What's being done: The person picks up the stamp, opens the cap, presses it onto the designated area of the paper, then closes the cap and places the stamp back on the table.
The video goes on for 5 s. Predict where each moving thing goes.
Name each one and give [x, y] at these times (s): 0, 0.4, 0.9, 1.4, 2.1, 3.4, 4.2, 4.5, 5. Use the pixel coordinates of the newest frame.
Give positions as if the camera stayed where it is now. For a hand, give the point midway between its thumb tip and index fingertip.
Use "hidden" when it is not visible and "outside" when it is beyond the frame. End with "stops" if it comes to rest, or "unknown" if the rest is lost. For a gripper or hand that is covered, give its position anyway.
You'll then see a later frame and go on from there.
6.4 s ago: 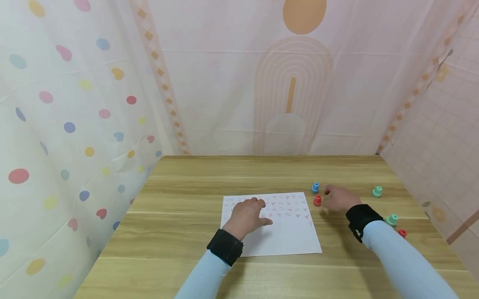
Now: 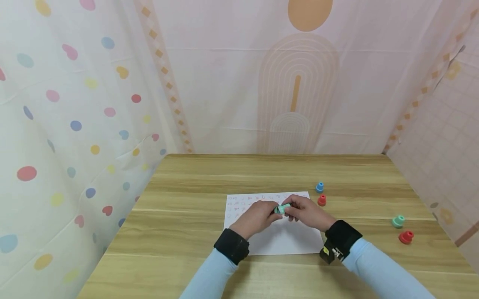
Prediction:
mint green stamp: [285, 208] [302, 204] [315, 218] [315, 227] stops
right hand: [272, 208] [288, 204] [300, 219] [301, 229] stops

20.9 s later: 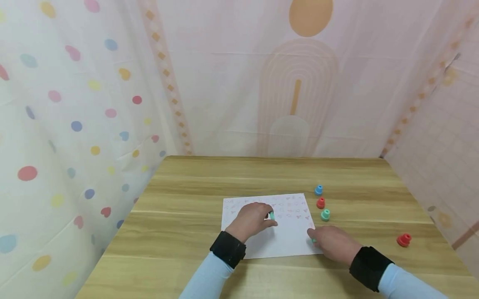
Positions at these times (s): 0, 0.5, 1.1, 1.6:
mint green stamp: [314, 240] [315, 239] [315, 239] [315, 212]
right hand: [301, 242] [301, 242] [301, 241] [301, 214]

